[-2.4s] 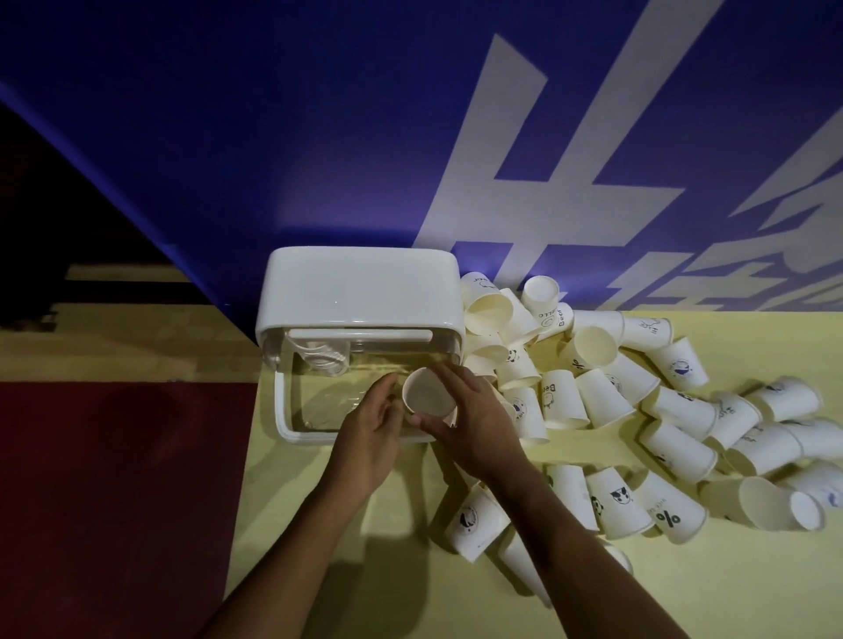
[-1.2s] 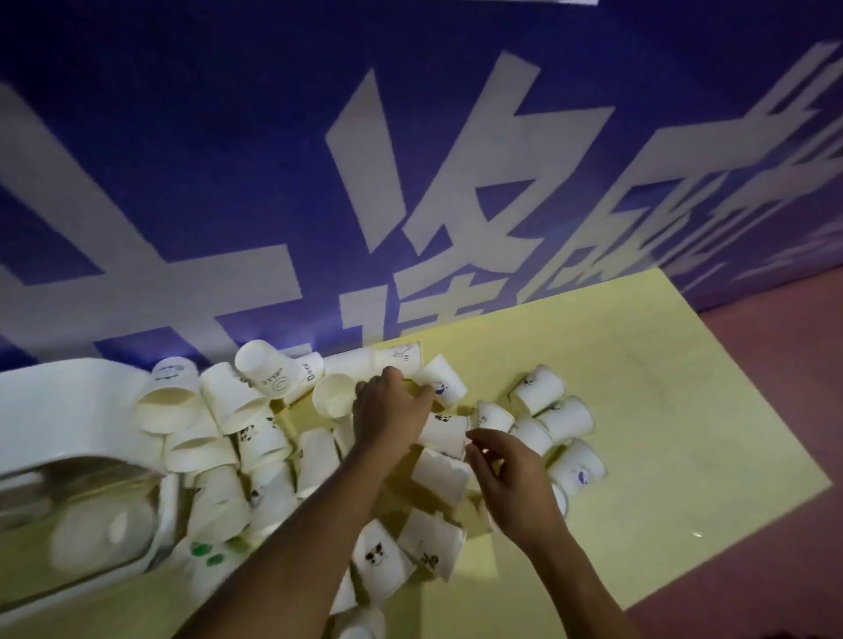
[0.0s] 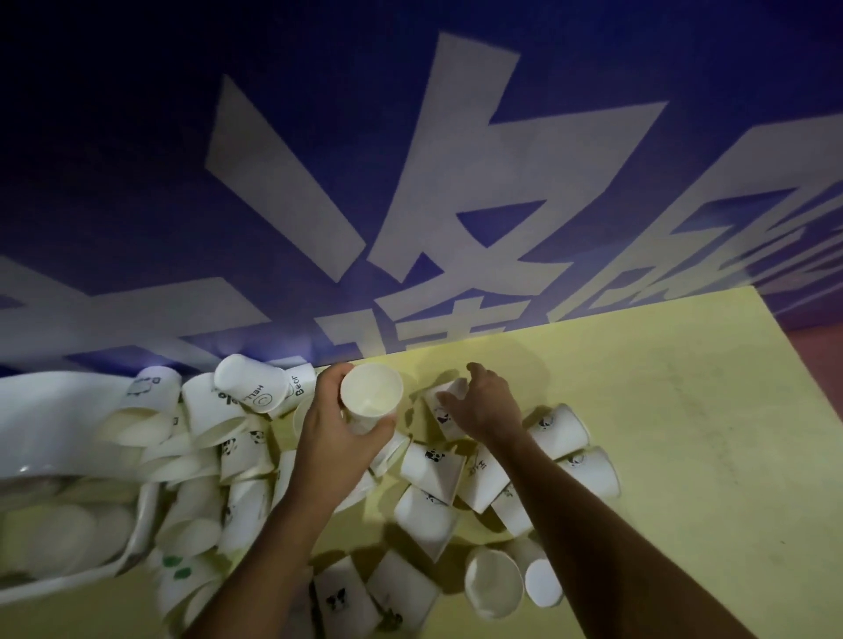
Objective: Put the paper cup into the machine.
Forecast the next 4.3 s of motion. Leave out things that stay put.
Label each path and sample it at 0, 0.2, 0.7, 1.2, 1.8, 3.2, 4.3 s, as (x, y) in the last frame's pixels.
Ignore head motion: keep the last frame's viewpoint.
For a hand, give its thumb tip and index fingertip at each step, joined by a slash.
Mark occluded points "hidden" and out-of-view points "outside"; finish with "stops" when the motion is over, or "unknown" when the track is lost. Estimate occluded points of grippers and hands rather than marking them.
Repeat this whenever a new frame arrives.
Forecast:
white printed paper cup: (370, 397) (354, 398) (128, 526) outside outside hidden hidden
paper cup with blue logo: (448, 406) (442, 414) (284, 488) (24, 591) (77, 565) (99, 524) (80, 531)
white paper cup: (319, 420) (319, 420) (319, 420) (319, 420) (319, 420) (319, 420) (336, 412)
left hand: (397, 418)/(361, 369) (376, 421)/(340, 374) (129, 566)/(126, 476) outside (22, 591)/outside outside/(23, 528) (356, 429)/(322, 386)
right hand: (439, 391)/(470, 366) (426, 403)/(452, 374) (236, 542)/(277, 466) outside outside/(45, 548) (28, 584)/(53, 502) (456, 515)/(455, 496)

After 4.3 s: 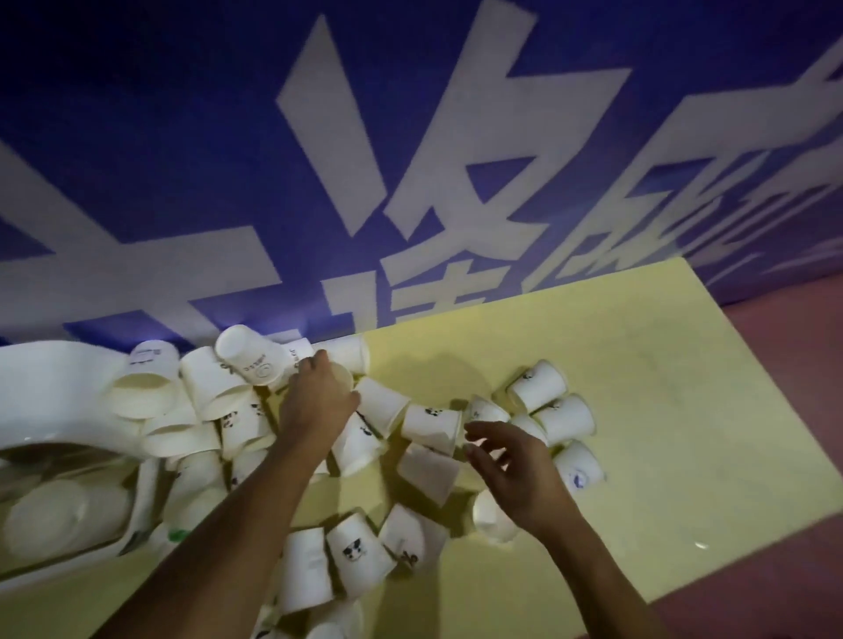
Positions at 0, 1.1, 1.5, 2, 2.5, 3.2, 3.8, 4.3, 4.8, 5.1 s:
white paper cup: (337, 378) (452, 368) (413, 368) (209, 470) outside (54, 511) hidden hidden hidden hidden
paper cup with dark print: (537, 385) (512, 380) (492, 336) (287, 427) (64, 535) (70, 523) (39, 513) (58, 511) stops
left hand: (360, 390)/(323, 353) (480, 382)/(444, 335) (445, 379)/(403, 331) (240, 498)/(195, 433) outside (64, 541)/(23, 484) outside outside/(8, 495) (211, 516)/(226, 471) (463, 447)/(448, 392)
right hand: (466, 445)/(463, 430) (520, 348)/(548, 370) (476, 359)/(507, 321) (267, 463)/(288, 402) (15, 586)/(55, 511) (4, 579)/(64, 489) outside/(30, 479) outside/(28, 473) (301, 507)/(307, 495) (484, 477)/(474, 469)

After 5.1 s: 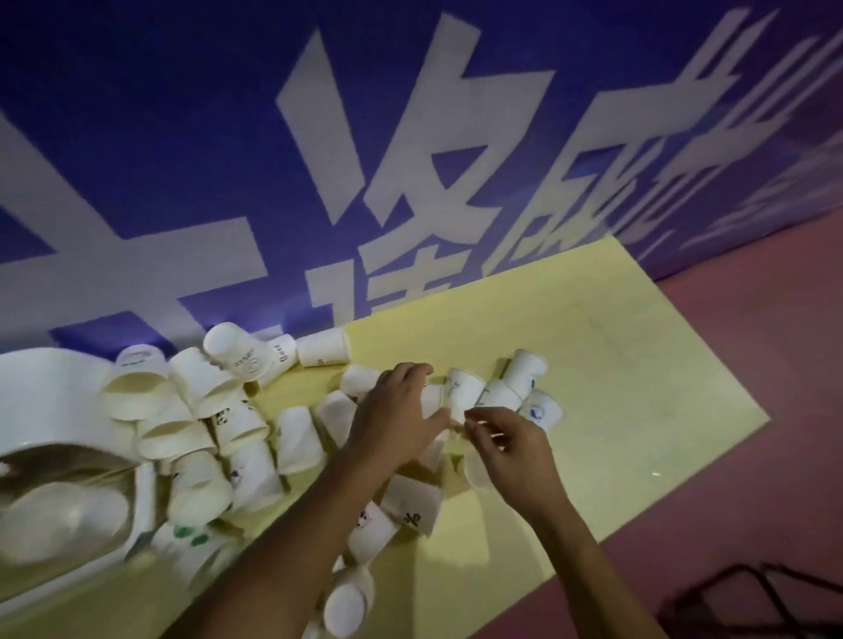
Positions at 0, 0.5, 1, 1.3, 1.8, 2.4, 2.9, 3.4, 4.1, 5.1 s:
white printed paper cup: (462, 393) (468, 397) (451, 337) (393, 358) (64, 553) outside outside hidden hidden hidden
white paper cup: (524, 372) (524, 372) (520, 375) (506, 335) (200, 460) (62, 515) outside (18, 535) (55, 514) (55, 472)
left hand: (451, 402)/(431, 359) (488, 375)/(452, 358) (474, 348)/(439, 323) (426, 371)/(378, 342) (109, 582)/(34, 520) (28, 563)/outside outside/(13, 506) (37, 594)/outside (47, 600)/(25, 518) (32, 547)/(35, 479)
right hand: (472, 425)/(462, 420) (569, 383)/(564, 381) (516, 338)/(526, 377) (490, 326)/(510, 323) (160, 511)/(209, 417) (11, 568)/(75, 467) outside outside/(14, 492) (0, 600)/(68, 494) (58, 546)/(62, 474)

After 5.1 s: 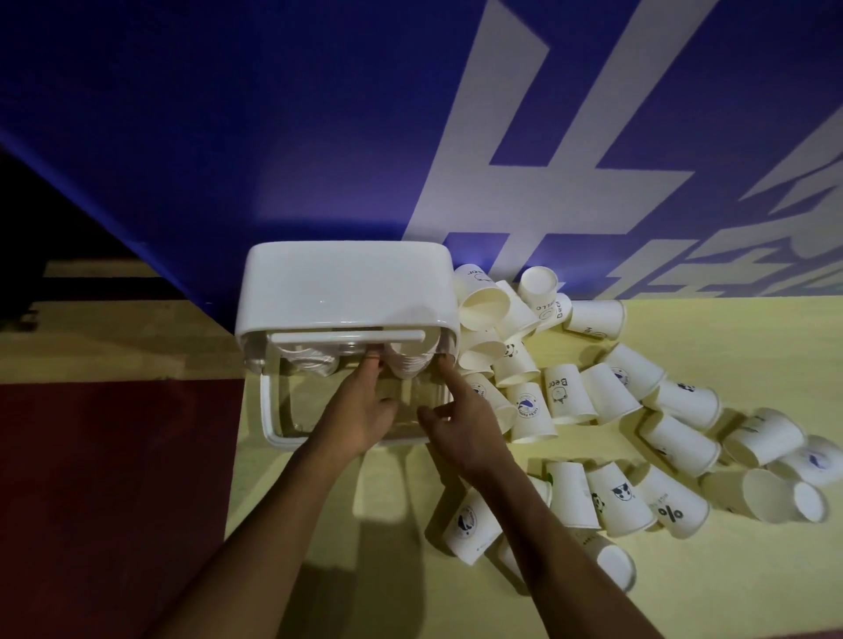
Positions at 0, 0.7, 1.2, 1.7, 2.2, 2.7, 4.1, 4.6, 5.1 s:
white printed paper cup: (763, 437) (763, 437) (784, 439) (839, 401) (684, 419) (319, 443) hidden hidden hidden
paper cup with blue logo: (813, 462) (813, 462) (813, 462) (808, 462) (827, 397) (405, 417) (315, 407) stops
left hand: (396, 404)/(393, 351) (744, 443)/(730, 384) (812, 445)/(765, 409) outside/(823, 372) (728, 459)/(678, 394) (344, 480)/(300, 412) (285, 404)/(299, 379) (305, 422)/(299, 384) (695, 447)/(691, 395)
right hand: (426, 412)/(429, 355) (799, 474)/(800, 450) outside (833, 435)/(801, 468) (819, 395)/outside (377, 456)/(418, 394) (290, 430)/(327, 372) (358, 438)/(374, 392) (747, 474)/(732, 460)

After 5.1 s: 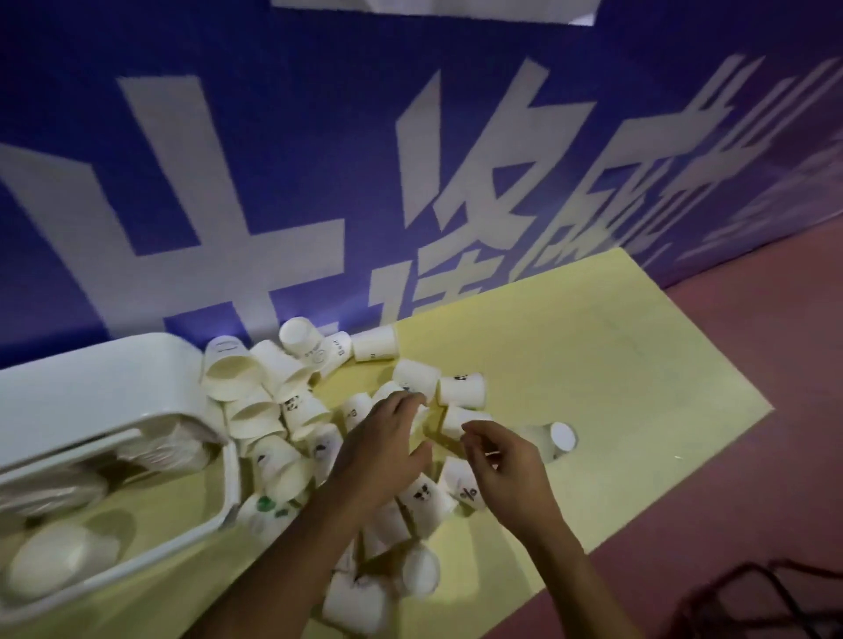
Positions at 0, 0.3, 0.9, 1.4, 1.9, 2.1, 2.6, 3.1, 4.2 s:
paper cup with panda print: (462, 390) (479, 384) (503, 369) (421, 400) (79, 570) outside (48, 537) (65, 538) hidden
paper cup with blue logo: (560, 437) (560, 437) (558, 431) (531, 369) (224, 481) (122, 524) (88, 544) (63, 558) outside
left hand: (431, 435)/(424, 391) (499, 392)/(488, 354) (536, 382)/(501, 340) (458, 412)/(419, 362) (94, 606)/(27, 539) outside (51, 566)/outside (72, 558)/(13, 518) (40, 606)/outside
right hand: (472, 440)/(460, 434) (574, 415)/(564, 397) (565, 455)/(551, 422) (533, 383)/(531, 357) (224, 522)/(237, 465) (130, 566)/(143, 499) (104, 583)/(123, 504) (99, 587)/(97, 521) outside/(29, 515)

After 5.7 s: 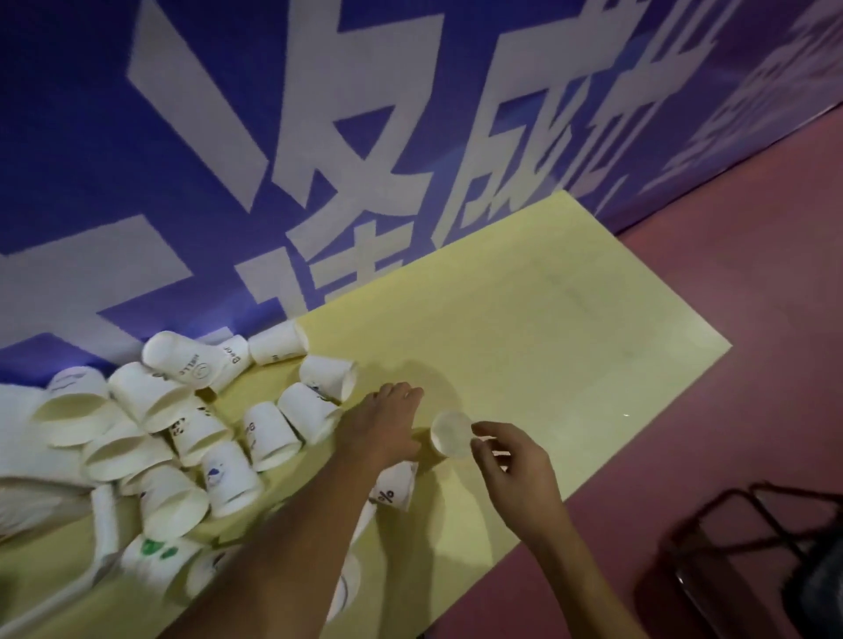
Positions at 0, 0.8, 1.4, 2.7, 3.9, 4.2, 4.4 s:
white printed paper cup: (406, 441) (330, 423) outside outside hidden hidden hidden
white paper cup: (452, 433) (461, 431) (4, 595) outside outside outside hidden
left hand: (416, 440)/(419, 388) (361, 436)/(328, 397) outside outside (26, 604)/(26, 553) (281, 443)/(268, 392) (337, 401)/(334, 348)
right hand: (479, 441)/(473, 427) (451, 451)/(470, 412) outside outside (76, 616)/(103, 553) (326, 493)/(315, 476) (390, 442)/(380, 428)

